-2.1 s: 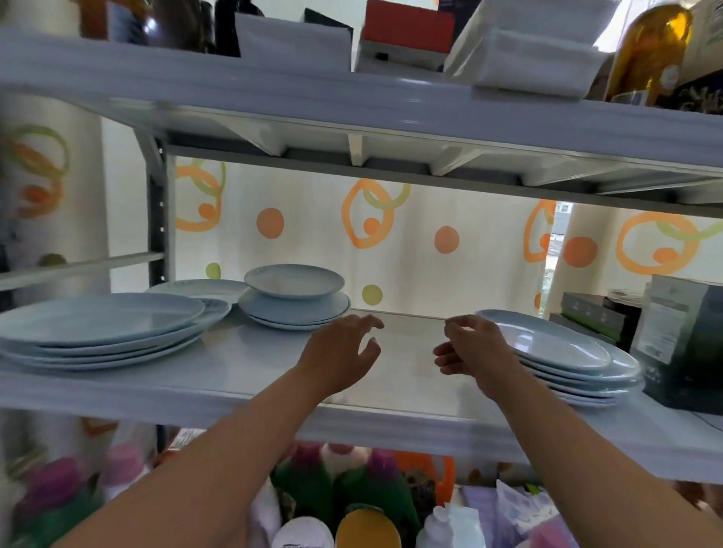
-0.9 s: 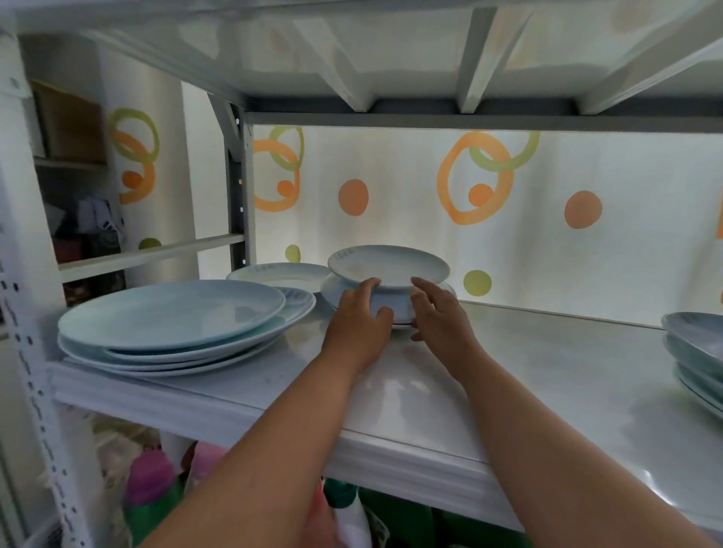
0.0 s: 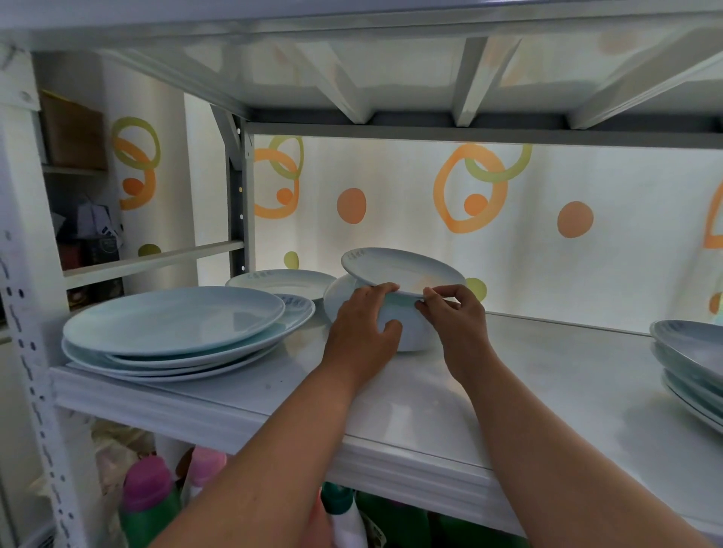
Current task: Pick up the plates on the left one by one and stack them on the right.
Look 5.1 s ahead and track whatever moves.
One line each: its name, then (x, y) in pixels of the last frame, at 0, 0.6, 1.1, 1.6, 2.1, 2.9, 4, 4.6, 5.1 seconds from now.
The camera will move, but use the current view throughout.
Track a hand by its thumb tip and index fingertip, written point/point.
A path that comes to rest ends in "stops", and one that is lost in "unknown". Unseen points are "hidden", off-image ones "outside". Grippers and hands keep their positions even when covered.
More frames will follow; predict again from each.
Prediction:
small pale blue plate: (403, 271) (413, 267) (491, 262) outside outside outside outside stops
pale blue plate with lettering: (395, 321) (395, 321) (395, 321) (395, 321) (395, 321) (395, 321) (408, 338) (427, 331) (441, 289)
left hand: (392, 319)/(397, 282) (401, 318)/(403, 281) (476, 310)/(481, 275) outside outside outside (383, 327)/(372, 317) (396, 328)/(391, 322) (392, 298)/(403, 288)
right hand: (425, 289)/(428, 293) (434, 289)/(438, 294) (532, 281)/(545, 288) outside outside outside (465, 338)/(480, 334) (482, 329)/(471, 323) (471, 309)/(482, 281)

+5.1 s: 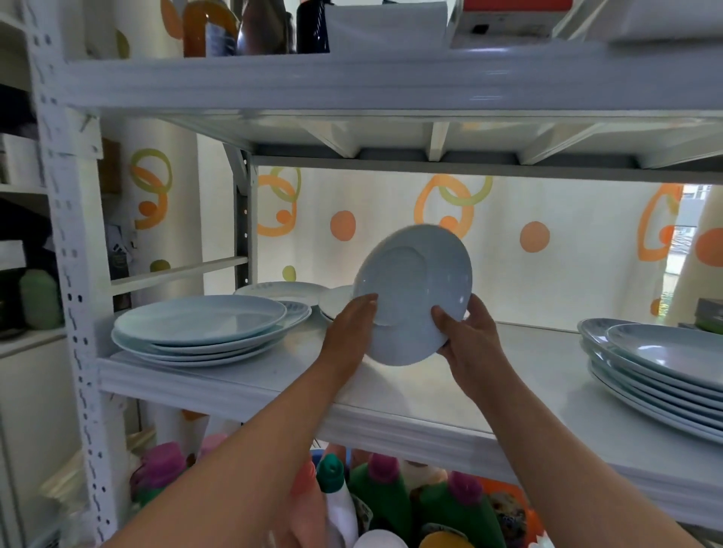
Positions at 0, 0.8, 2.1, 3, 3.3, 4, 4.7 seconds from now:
pale blue plate with lettering: (412, 294) (223, 270) (196, 319) stops
large pale blue plate: (337, 301) (337, 301) (337, 301) (337, 301) (376, 299) (388, 304) (394, 273)
left hand: (372, 300)/(381, 293) (163, 249)/(170, 263) (300, 320)/(302, 311) (382, 332)/(376, 324) (375, 325)/(378, 323) (383, 320)/(387, 319) (377, 318)/(394, 307)
right hand: (430, 307)/(439, 286) (245, 292)/(227, 294) (303, 328)/(293, 317) (405, 326)/(400, 316) (403, 328)/(401, 329) (429, 316)/(421, 323) (441, 300)/(436, 292)

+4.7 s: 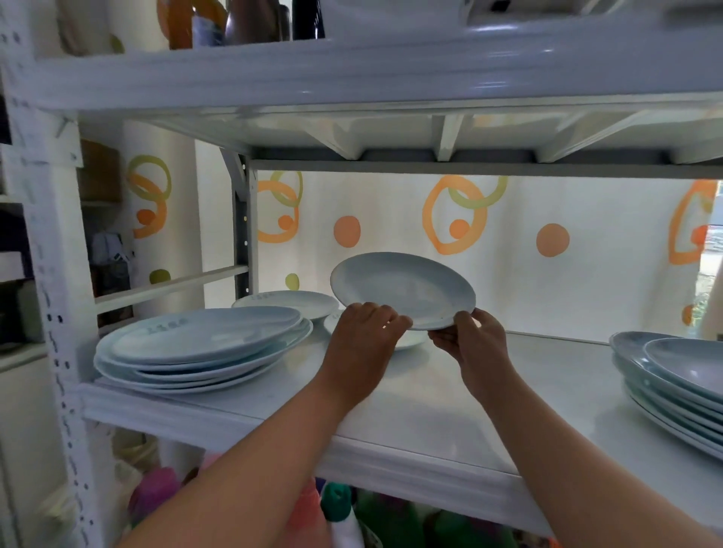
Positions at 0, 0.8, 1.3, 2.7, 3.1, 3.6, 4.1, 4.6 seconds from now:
large pale blue plate: (403, 290) (249, 285) (194, 307) (193, 324) stops
small pale blue plate: (407, 337) (407, 337) (407, 337) (407, 337) (407, 337) (383, 329) (387, 331) (446, 299)
left hand: (384, 335)/(403, 324) (236, 318)/(246, 302) (164, 333)/(193, 326) (326, 349)/(335, 344) (384, 333)/(382, 316) (375, 336)/(375, 351) (382, 342)/(369, 362) (456, 344)/(448, 324)
right hand: (455, 315)/(449, 304) (306, 292)/(300, 297) (262, 317)/(257, 319) (375, 336)/(373, 327) (398, 344)/(396, 338) (409, 336)/(412, 342) (416, 348)/(411, 350) (496, 328)/(491, 322)

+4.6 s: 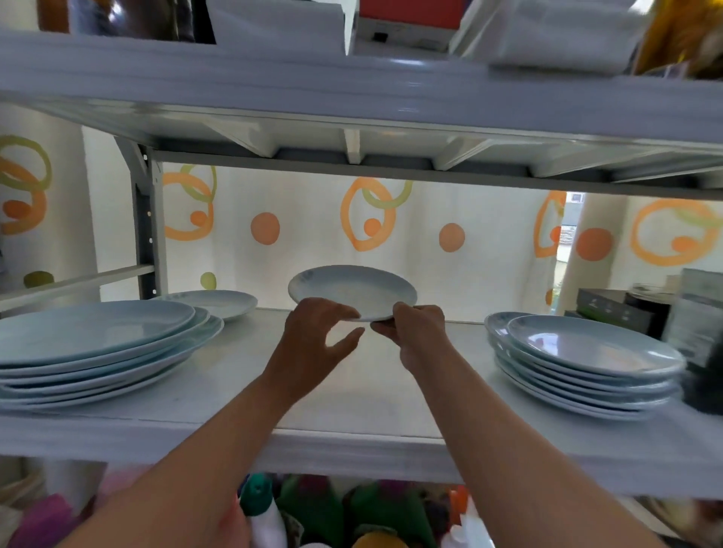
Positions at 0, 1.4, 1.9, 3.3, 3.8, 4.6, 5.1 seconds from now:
small pale blue plate: (352, 292) (653, 347) (686, 357) hidden hidden hidden hidden
pale blue plate with lettering: (210, 303) (210, 303) (210, 303) (210, 303) (212, 304) (254, 310) (299, 287)
left hand: (359, 332)/(353, 315) (587, 348)/(609, 348) (560, 346)/(582, 329) (254, 324)/(251, 316) (242, 318)/(252, 319) (255, 336)/(256, 323) (289, 323)/(290, 303)
right hand: (395, 315)/(393, 311) (671, 349)/(683, 354) (610, 333)/(611, 319) (266, 315)/(257, 316) (243, 313)/(235, 319) (291, 311)/(294, 320) (324, 306)/(325, 304)

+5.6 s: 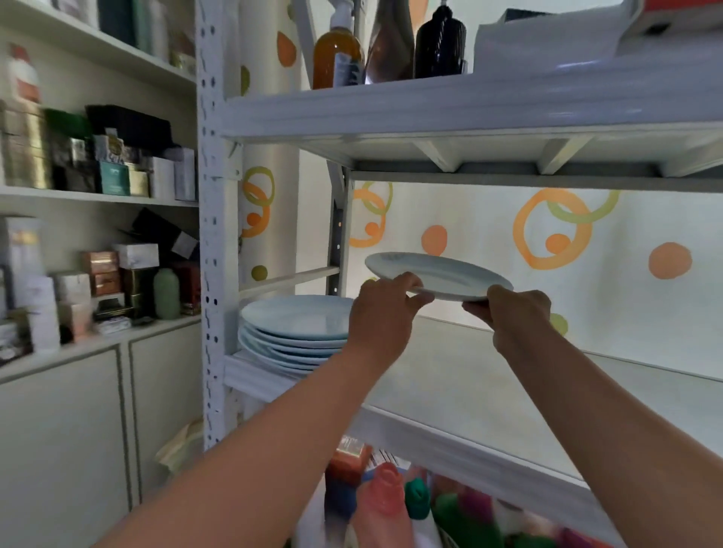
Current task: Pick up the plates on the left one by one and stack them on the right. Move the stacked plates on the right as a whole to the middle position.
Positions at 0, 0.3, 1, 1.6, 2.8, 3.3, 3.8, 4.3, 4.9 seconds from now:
pale blue plate with lettering: (438, 277) (378, 287) (344, 310) (333, 307) stops
left hand: (430, 288)/(420, 285) (352, 297)/(345, 306) (325, 306)/(312, 311) (518, 332)/(512, 319) outside outside outside outside outside
right hand: (492, 296)/(491, 294) (425, 293)/(425, 298) (395, 295)/(400, 326) (569, 304)/(570, 306) outside outside outside outside outside

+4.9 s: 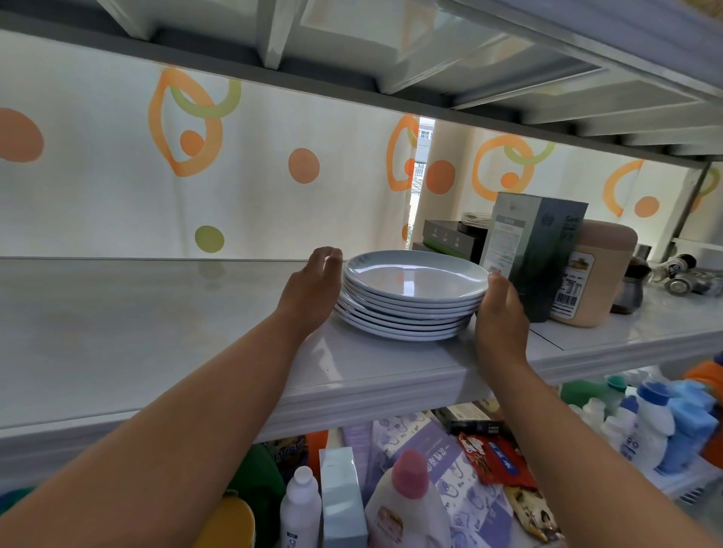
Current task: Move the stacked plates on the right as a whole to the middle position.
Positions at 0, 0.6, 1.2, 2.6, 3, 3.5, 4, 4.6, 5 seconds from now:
small pale blue plate: (416, 277) (401, 279) (408, 278) (354, 295) (354, 295) hidden hidden hidden hidden
stack of small pale blue plates: (408, 311) (402, 311) (404, 311) (423, 317) (423, 317) hidden hidden hidden hidden
left hand: (335, 250)/(336, 249) (344, 248)/(348, 256) (341, 250)/(331, 246) (241, 243)/(256, 235) outside unknown
right hand: (500, 272)/(490, 267) (488, 280)/(465, 277) (478, 272)/(470, 270) (362, 260)/(361, 253) (53, 267)/(68, 255) outside outside outside outside

